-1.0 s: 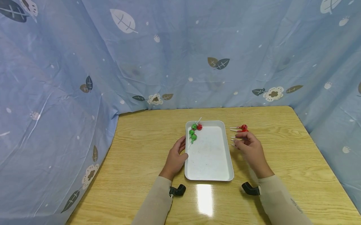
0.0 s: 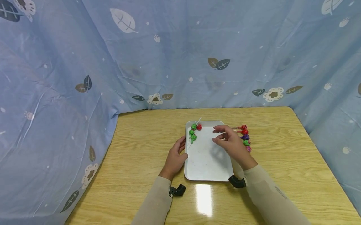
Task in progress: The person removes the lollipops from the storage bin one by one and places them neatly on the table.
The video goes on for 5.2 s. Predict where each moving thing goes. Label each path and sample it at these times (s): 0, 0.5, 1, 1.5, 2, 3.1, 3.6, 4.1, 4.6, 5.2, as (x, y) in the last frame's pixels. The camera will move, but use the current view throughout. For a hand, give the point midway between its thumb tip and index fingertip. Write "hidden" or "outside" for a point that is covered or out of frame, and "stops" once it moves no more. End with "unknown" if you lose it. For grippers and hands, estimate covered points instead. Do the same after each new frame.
green lollipop: (193, 138) (193, 138) (193, 138) (193, 138) (193, 137) (195, 139) (196, 139) (197, 137) (199, 133) (208, 131)
right hand: (214, 134) (206, 130) (200, 130) (195, 131) (194, 137) (197, 139) (198, 139) (199, 136) (201, 133) (210, 131)

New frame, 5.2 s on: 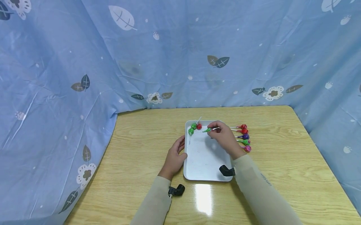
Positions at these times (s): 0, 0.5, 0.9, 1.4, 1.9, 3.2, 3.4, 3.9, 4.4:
green lollipop: (208, 131) (214, 131) (218, 132) (221, 136) (225, 138) (238, 144) (241, 143) (246, 147) (247, 152)
right hand: (209, 130) (216, 131) (220, 132) (223, 136) (227, 139) (241, 143) (243, 142) (248, 147) (250, 151)

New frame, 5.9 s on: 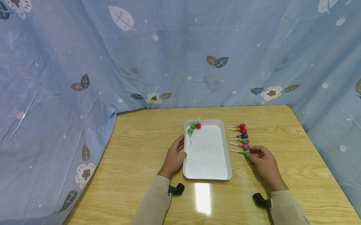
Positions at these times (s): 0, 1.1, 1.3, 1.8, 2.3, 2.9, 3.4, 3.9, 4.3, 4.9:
right hand: (250, 152) (253, 150) (253, 148) (251, 144) (241, 142) (223, 138) (212, 133) (203, 130) (200, 127) (198, 127)

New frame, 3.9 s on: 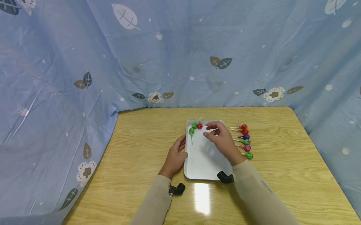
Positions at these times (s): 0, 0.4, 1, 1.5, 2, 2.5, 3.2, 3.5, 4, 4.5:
red lollipop: (200, 126) (200, 126) (200, 126) (200, 126) (196, 130) (195, 133) (198, 131) (199, 132) (202, 127) (202, 126)
right hand: (206, 130) (202, 127) (200, 127) (198, 128) (195, 133) (195, 135) (199, 132) (199, 132) (202, 127) (201, 125)

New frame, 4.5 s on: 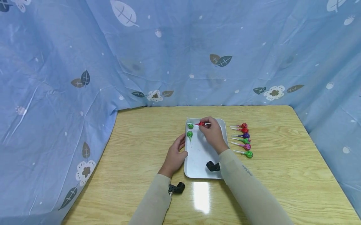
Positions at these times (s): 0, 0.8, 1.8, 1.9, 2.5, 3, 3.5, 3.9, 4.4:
red lollipop: (201, 124) (206, 128) (214, 134) (215, 135) (228, 140) (236, 145) (243, 149) (247, 153) (250, 158)
right hand: (201, 124) (206, 127) (214, 134) (216, 135) (228, 140) (237, 145) (244, 149) (249, 152) (252, 156)

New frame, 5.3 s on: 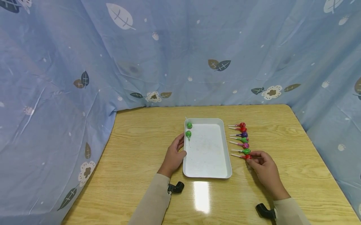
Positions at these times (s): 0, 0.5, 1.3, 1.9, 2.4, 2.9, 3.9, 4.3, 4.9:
right hand: (251, 157) (252, 157) (255, 153) (253, 150) (243, 148) (229, 145) (206, 137) (201, 136) (193, 131)

